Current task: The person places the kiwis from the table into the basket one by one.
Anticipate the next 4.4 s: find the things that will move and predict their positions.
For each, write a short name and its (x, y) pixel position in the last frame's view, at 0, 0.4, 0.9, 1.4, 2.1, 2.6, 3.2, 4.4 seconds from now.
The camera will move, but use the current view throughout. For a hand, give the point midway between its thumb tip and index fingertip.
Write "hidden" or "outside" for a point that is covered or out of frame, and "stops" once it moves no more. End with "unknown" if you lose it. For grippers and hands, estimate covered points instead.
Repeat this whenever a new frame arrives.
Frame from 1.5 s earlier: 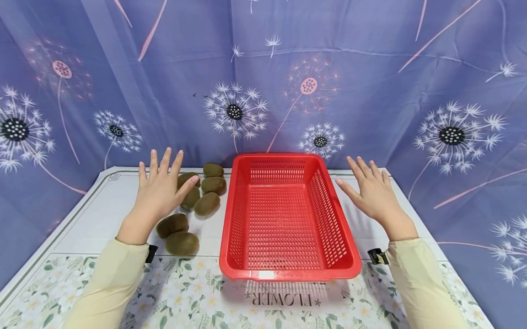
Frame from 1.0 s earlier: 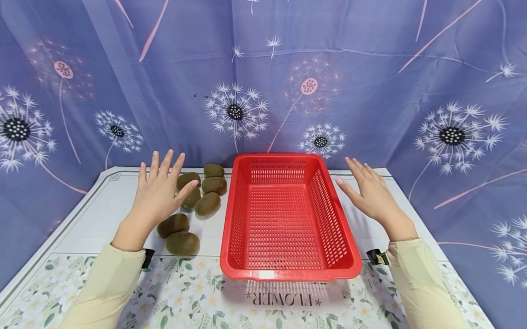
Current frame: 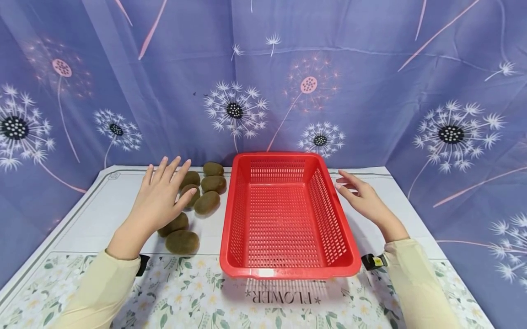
left hand: (194, 176) (195, 181) (197, 188) (196, 199) (190, 224) (190, 235) (189, 243) (187, 236)

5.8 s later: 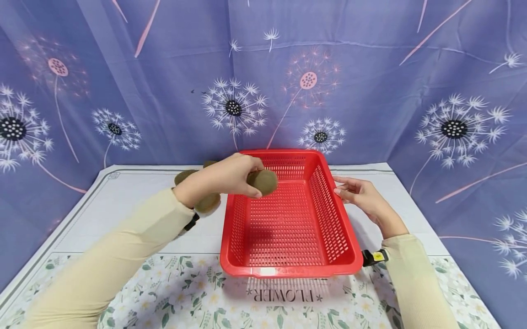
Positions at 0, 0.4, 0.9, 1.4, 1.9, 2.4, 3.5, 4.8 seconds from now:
brown kiwi: (262, 182) (297, 191) (314, 217) (313, 238) (312, 245) stops
left hand: (264, 188) (298, 196) (317, 218) (320, 239) (318, 244) (317, 237) (276, 181) (189, 207)

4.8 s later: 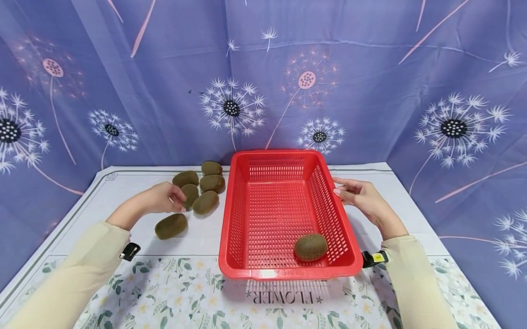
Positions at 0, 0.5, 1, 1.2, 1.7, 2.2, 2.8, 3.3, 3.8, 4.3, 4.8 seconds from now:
brown kiwi: (171, 226) (171, 226) (170, 222) (169, 221) (168, 219) (179, 197) (205, 174) (237, 162) (276, 165) (299, 187) (302, 210)
left hand: (187, 208) (178, 220) unknown

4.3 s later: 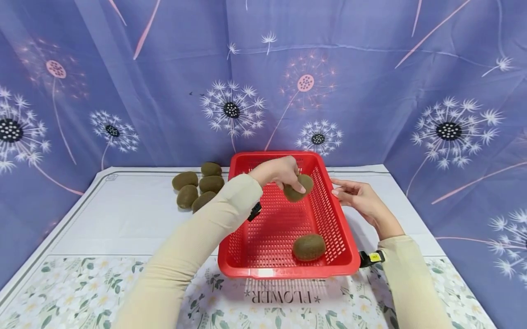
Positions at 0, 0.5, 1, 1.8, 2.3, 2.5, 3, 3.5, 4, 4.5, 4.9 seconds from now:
brown kiwi: (298, 187) (301, 210) (303, 223) stops
left hand: (304, 189) (306, 209) (309, 222) (311, 222) (307, 205) (303, 191) (265, 167) (225, 172) (211, 194) (210, 200) (210, 200)

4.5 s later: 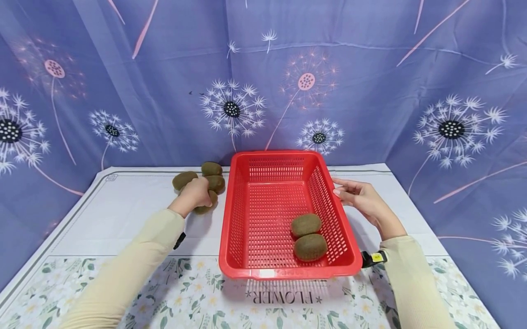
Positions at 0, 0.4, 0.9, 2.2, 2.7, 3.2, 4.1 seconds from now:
brown kiwi: (206, 203) (207, 201) (206, 201) (217, 171) (247, 160) (281, 164) (300, 203)
left hand: (210, 200) (211, 200) (212, 201) (222, 170) (252, 162) (287, 164) (305, 204)

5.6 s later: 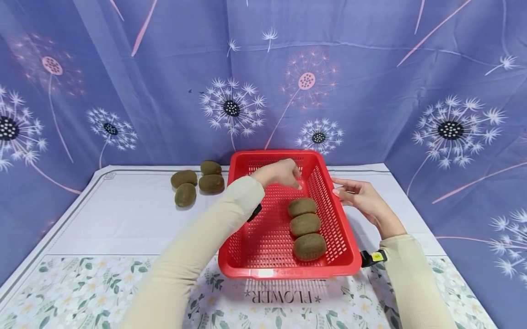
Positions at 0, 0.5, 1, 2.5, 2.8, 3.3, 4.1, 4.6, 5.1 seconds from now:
brown kiwi: (185, 195) (185, 195) (185, 195) (189, 195) (190, 196) (191, 196) (201, 177) (222, 162) (252, 157)
left hand: (303, 183) (286, 168) (236, 161) (190, 195) (192, 196) (194, 197) (201, 175) (224, 160) (257, 156)

